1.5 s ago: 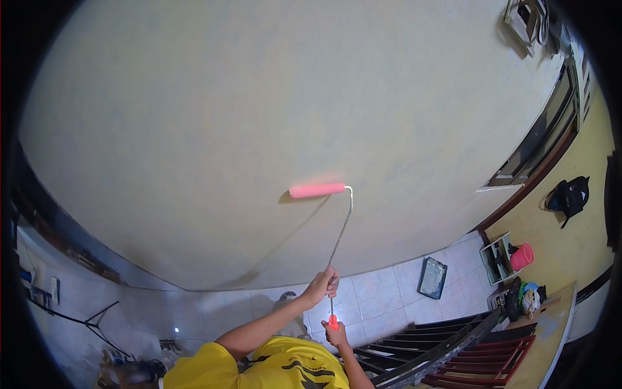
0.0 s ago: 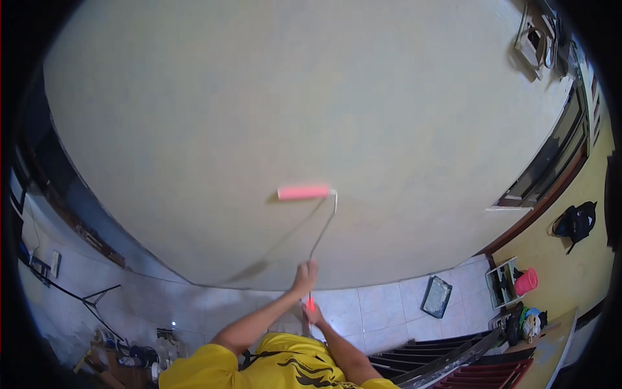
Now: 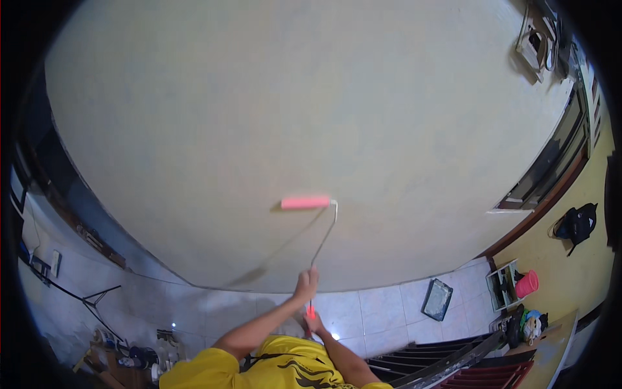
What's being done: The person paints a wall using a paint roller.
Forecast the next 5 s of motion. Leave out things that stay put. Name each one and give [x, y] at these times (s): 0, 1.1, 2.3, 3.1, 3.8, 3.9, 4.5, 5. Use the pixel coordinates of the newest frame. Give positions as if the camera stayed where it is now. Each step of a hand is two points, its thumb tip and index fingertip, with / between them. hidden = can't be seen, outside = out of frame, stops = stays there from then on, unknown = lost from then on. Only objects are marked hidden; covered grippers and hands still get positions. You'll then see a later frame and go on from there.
pink paint roller with long metal shaft and orange handle: [319, 250] [320, 207] [330, 230] [343, 212] [329, 248] [334, 252] [317, 258] [318, 261]
left hand: [317, 262]/[316, 278] [314, 227]/[312, 246] [325, 247]/[321, 265] [327, 234]/[321, 255] [324, 268]/[323, 284] [325, 270]/[325, 286] [317, 274]/[320, 290] [316, 276]/[320, 292]
right hand: [303, 307]/[306, 313] [291, 277]/[296, 288] [302, 296]/[305, 307] [300, 289]/[302, 299] [311, 314]/[314, 323] [314, 316]/[317, 324] [312, 321]/[318, 330] [309, 324]/[315, 332]

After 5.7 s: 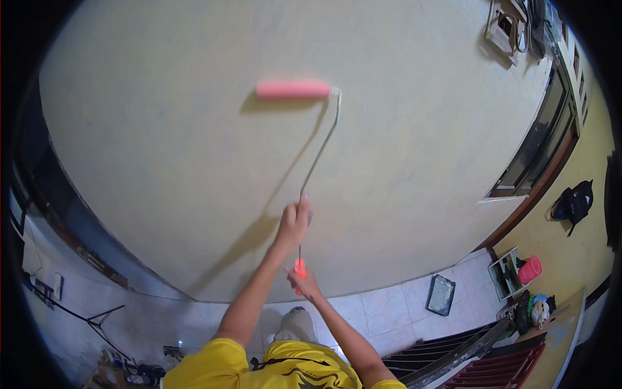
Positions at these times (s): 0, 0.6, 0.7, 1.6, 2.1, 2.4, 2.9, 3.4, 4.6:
pink paint roller with long metal shaft and orange handle: [306, 182] [325, 134] [335, 155] [347, 162] [352, 133] [352, 166] [354, 182] [346, 182] [341, 244]
left hand: [303, 195]/[302, 221] [319, 131]/[324, 162] [326, 149]/[332, 175] [350, 160]/[343, 179] [367, 113]/[356, 144] [360, 153]/[350, 175] [361, 168]/[352, 187] [355, 173]/[344, 190] [342, 245]/[336, 255]
right hand: [288, 269]/[291, 278] [312, 260]/[308, 275] [316, 279]/[313, 292] [323, 288]/[316, 296] [312, 272]/[304, 283] [320, 282]/[312, 294] [322, 292]/[316, 305] [312, 283]/[306, 296] [324, 320]/[320, 329]

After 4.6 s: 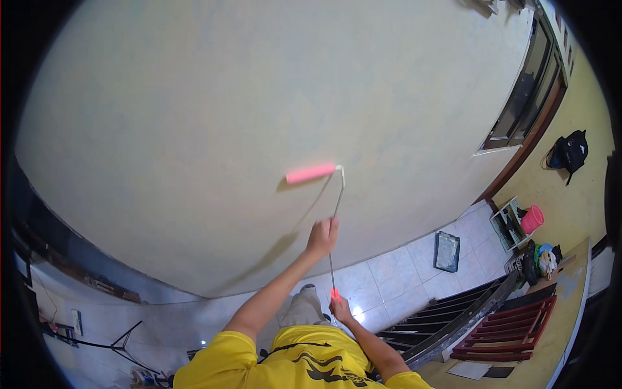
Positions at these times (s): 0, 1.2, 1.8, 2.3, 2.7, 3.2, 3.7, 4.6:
pink paint roller with long metal shaft and orange handle: [335, 216] [367, 163] [395, 97] [383, 123] [390, 111] [393, 53] [386, 127] [445, 41]
left hand: [335, 217]/[331, 229] [375, 143]/[372, 171] [408, 27]/[402, 58] [391, 76]/[390, 109] [401, 56]/[395, 86] outside/[398, 14] [399, 85]/[390, 113] outside
right hand: [332, 295]/[331, 305] [368, 312]/[371, 309] [395, 253]/[372, 269] [368, 261]/[355, 277] [382, 250]/[371, 270] [386, 195]/[371, 221] [377, 256]/[366, 273] [459, 182]/[438, 219]

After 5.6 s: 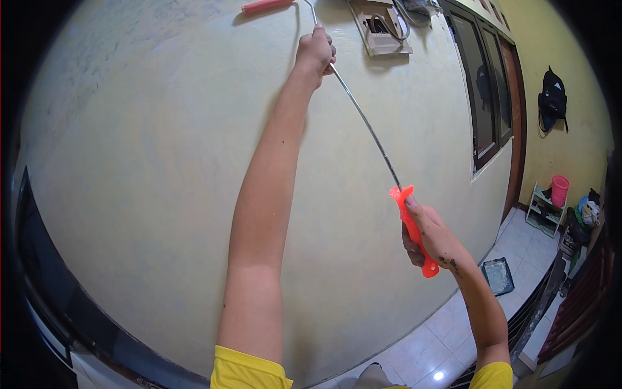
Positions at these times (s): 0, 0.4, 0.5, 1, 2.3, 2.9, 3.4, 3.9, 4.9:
pink paint roller with long metal shaft and orange handle: [356, 104] [354, 117] [354, 120] [353, 130] [356, 136] [356, 139] [356, 141] [357, 143] [359, 147]
left hand: [320, 25]/[330, 43] [329, 44]/[335, 66] [331, 48]/[339, 70] [332, 57]/[336, 81] [339, 67]/[344, 93] [340, 71]/[344, 97] [340, 72]/[344, 99] [341, 74]/[346, 100] [344, 78]/[346, 105]
right hand: [410, 195]/[415, 231] [403, 216]/[407, 246] [402, 218]/[405, 247] [399, 227]/[399, 253] [400, 236]/[400, 262] [399, 240]/[398, 263] [399, 242]/[397, 266] stops

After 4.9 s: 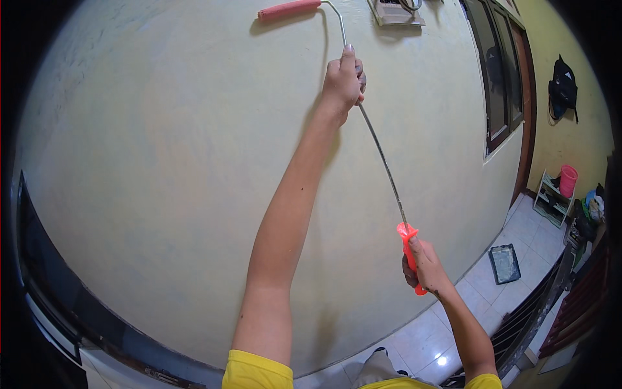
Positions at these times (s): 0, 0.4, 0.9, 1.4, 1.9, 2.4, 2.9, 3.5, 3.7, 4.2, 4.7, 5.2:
pink paint roller with long metal shaft and orange handle: [368, 122] [368, 123] [371, 128] [372, 133] [372, 136] [380, 181] [383, 209] [396, 270] [403, 291] [404, 308] stops
left hand: [349, 45]/[353, 74] [351, 48]/[354, 78] [354, 54]/[357, 84] [357, 59]/[359, 90] [358, 62]/[360, 94] [376, 126]/[376, 158] [383, 169]/[381, 198] [391, 260]/[393, 279] [396, 280]/[398, 297] [397, 293]/[400, 309] stops
right hand: [414, 233]/[411, 259] [414, 236]/[411, 261] [414, 240]/[411, 265] [415, 245]/[411, 269] [415, 248]/[411, 271] [409, 286]/[404, 302] [408, 310]/[404, 324] [413, 346]/[409, 357] [416, 359]/[415, 368] [420, 366]/[419, 373] stops

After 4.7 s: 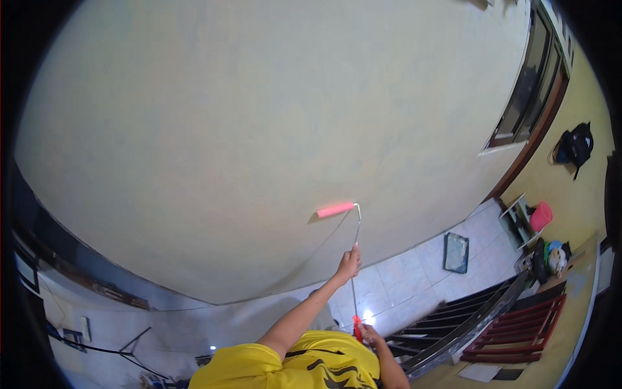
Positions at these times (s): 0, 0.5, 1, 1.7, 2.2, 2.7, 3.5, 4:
pink paint roller with long metal shaft and orange handle: [354, 257] [351, 258] [352, 259] [367, 188] [372, 169] [377, 163] [379, 173] [362, 184]
left hand: [354, 243]/[353, 260] [353, 247]/[351, 264] [354, 248]/[352, 265] [367, 170]/[363, 197] [374, 139]/[366, 171] [381, 131]/[373, 165] unknown
right hand: [356, 323]/[354, 329] [358, 324]/[356, 332] [359, 325]/[357, 334] [366, 284]/[359, 295] [373, 277]/[366, 293] [382, 281]/[375, 299] [372, 290]/[363, 309] [367, 298]/[360, 312]

